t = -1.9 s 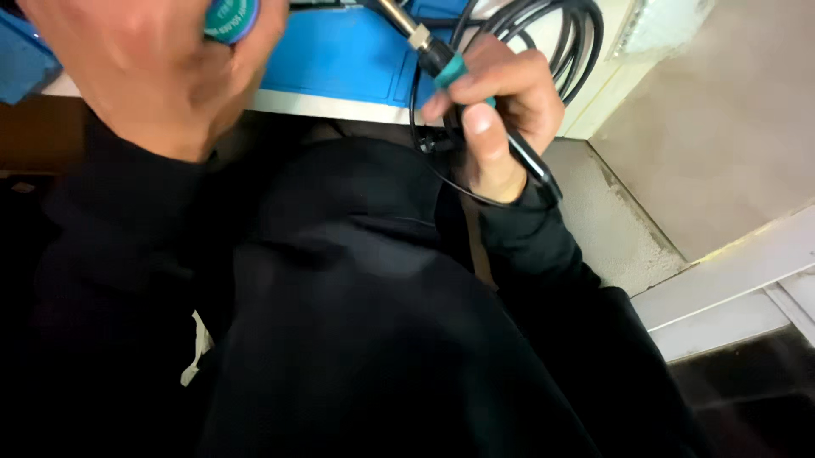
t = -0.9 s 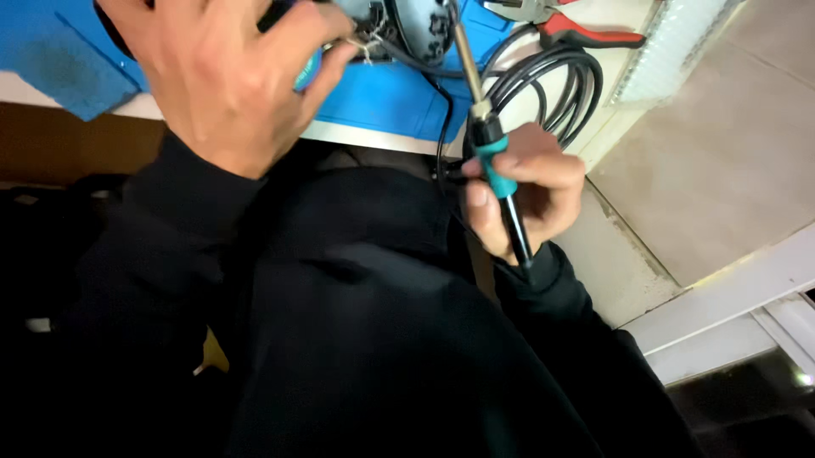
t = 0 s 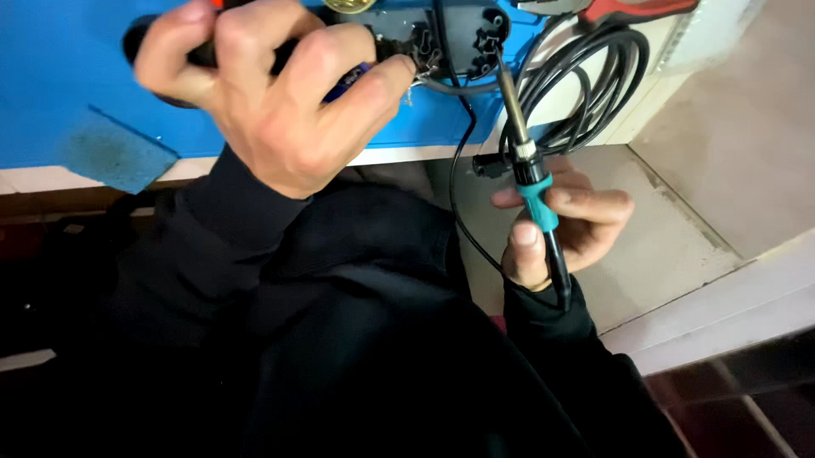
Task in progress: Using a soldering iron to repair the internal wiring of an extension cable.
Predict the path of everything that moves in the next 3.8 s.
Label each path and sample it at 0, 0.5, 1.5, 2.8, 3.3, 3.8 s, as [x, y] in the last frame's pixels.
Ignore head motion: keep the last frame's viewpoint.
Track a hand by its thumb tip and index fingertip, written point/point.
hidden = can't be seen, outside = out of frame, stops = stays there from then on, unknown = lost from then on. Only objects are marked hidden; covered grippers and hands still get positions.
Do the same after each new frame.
soldering iron with teal grip: [535, 193] [493, 186] [511, 180] [506, 156] stops
blue solder wire spool with teal label: [346, 83] [342, 80] [345, 77] hidden hidden [295, 100]
left hand: [346, 21]/[392, 59] [365, 29]/[409, 42] [360, 35]/[389, 39] unknown
right hand: [527, 225]/[563, 208] [491, 215]/[522, 202] [502, 215]/[533, 205] [493, 202]/[499, 177] stops

